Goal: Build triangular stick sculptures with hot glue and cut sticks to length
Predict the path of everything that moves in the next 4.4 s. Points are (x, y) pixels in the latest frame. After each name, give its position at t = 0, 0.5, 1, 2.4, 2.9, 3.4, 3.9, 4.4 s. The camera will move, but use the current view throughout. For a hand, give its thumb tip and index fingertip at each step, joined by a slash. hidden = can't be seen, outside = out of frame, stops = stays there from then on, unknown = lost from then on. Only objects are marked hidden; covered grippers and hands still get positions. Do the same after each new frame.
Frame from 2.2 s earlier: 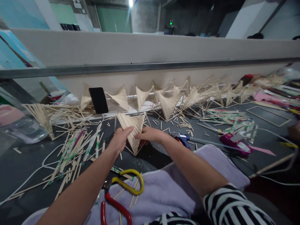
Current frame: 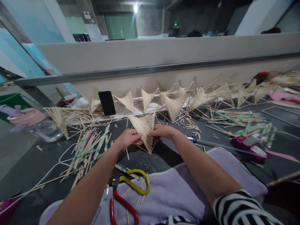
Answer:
twisted triangular stick sculpture: (144, 129) (144, 130) (138, 124) (124, 119) stops
wrapped pair of chopsticks: hidden hidden hidden hidden (116, 116) (124, 119) (124, 126) (113, 128)
left hand: (144, 135)/(143, 138) (148, 144)/(149, 142) (141, 138)/(142, 138) (80, 143)/(81, 143) (117, 119)/(118, 117) unknown
right hand: (147, 137)/(149, 138) (152, 146)/(149, 145) (149, 142)/(145, 139) (141, 138)/(145, 139) (129, 149)/(123, 142) (135, 141)/(131, 139) (134, 141)/(133, 146) (133, 144)/(132, 147)

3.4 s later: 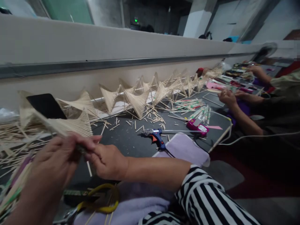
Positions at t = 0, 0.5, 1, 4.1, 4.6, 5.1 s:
wrapped pair of chopsticks: (66, 133) (67, 143) (51, 149) hidden hidden hidden
right hand: (87, 158)/(84, 156) (88, 157)/(90, 163) (91, 160)/(91, 163) (117, 155)/(105, 155) (115, 150)/(106, 148) (117, 140)/(109, 147)

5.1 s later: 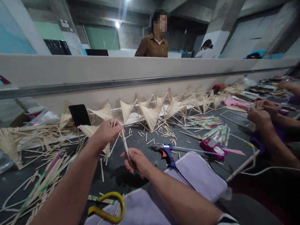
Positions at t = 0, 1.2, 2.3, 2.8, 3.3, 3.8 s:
bunch of green-printed plastic wrappers: hidden hidden (130, 172) (139, 167) (138, 165) (126, 189)
wrapped pair of chopsticks: hidden hidden (76, 177) (77, 178) (60, 179) (109, 160)
left hand: (123, 127)/(123, 129) (123, 129)/(124, 135) (58, 142)/(54, 145) (87, 160)/(81, 160) (72, 153)/(65, 154) (108, 141)/(102, 144)
right hand: (130, 151)/(122, 156) (129, 149)/(126, 156) (124, 174)/(114, 178) (126, 169)/(118, 171) (124, 170)/(116, 173) (117, 178)/(112, 180)

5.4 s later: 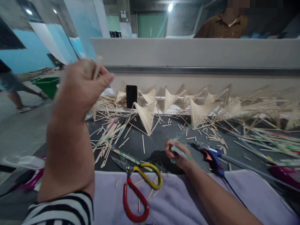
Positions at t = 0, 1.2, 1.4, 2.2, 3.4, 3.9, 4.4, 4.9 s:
bunch of bare wooden sticks: (97, 69) (164, 146) (162, 145) (84, 131) (131, 108) (150, 122) (148, 126) (95, 114)
bunch of green-printed plastic wrappers: (177, 149) (197, 133) (187, 134) (174, 143) (172, 147) (170, 152) (168, 150) (168, 141)
wrapped pair of chopsticks: hidden hidden hidden hidden (149, 134) (166, 132) (164, 132) hidden
left hand: (108, 77)/(104, 78) (187, 153)/(192, 149) (180, 149)/(184, 149) (112, 119)/(109, 119) (146, 104)/(142, 106) (169, 118)/(164, 121) (163, 109)/(162, 114) (113, 110)/(108, 113)
right hand: (173, 142)/(168, 149) (187, 135)/(181, 134) (175, 137)/(171, 139) (172, 139)/(166, 145) (167, 149)/(161, 142) (167, 146)/(161, 148) (165, 146)/(160, 149) (165, 145)/(162, 145)

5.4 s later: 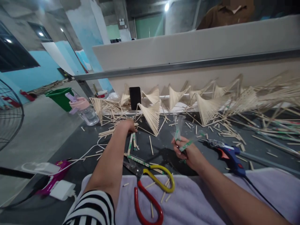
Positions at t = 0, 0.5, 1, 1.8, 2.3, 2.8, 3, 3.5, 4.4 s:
bunch of bare wooden sticks: (110, 132) (95, 138) (172, 128) (156, 128) (156, 125) (164, 140) (167, 144) (185, 130) (181, 138)
bunch of green-printed plastic wrappers: (180, 139) (182, 138) (199, 138) (185, 142) (186, 146) (205, 132) (211, 132) (198, 134) (199, 141)
wrapped pair of chopsticks: (135, 141) (121, 137) (174, 142) (181, 128) (183, 129) hidden hidden hidden hidden
wrapped pair of chopsticks: (130, 145) (118, 148) (176, 149) (181, 168) (181, 168) (181, 168) (181, 157) (182, 140) hidden
left hand: (136, 133)/(132, 132) (126, 129)/(121, 129) (173, 134)/(169, 135) (168, 112)/(164, 120) (167, 106)/(167, 111) unknown
right hand: (177, 141)/(173, 143) (177, 142)/(173, 142) (189, 131)/(184, 138) (176, 145)/(173, 150) (176, 145)/(173, 151) (201, 126)/(200, 124) (206, 124)/(207, 127) (190, 128)/(185, 131) (189, 136)/(184, 142)

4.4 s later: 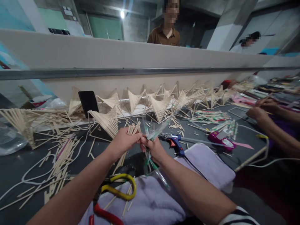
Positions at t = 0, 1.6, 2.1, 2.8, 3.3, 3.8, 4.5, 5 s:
bunch of bare wooden sticks: (127, 145) (143, 157) (140, 159) (134, 161) stops
bunch of green-printed plastic wrappers: (151, 141) (162, 136) (156, 135) (146, 133) (147, 129) (147, 131) (144, 136) (136, 130)
left hand: (143, 134)/(142, 138) (146, 143)/(151, 127) (153, 158)/(166, 159) (143, 135)/(144, 133) (141, 130)/(140, 128) (147, 136)/(148, 138) (146, 135)/(148, 133) (138, 133)/(137, 135)
right hand: (142, 138)/(140, 144) (157, 121)/(155, 126) unknown

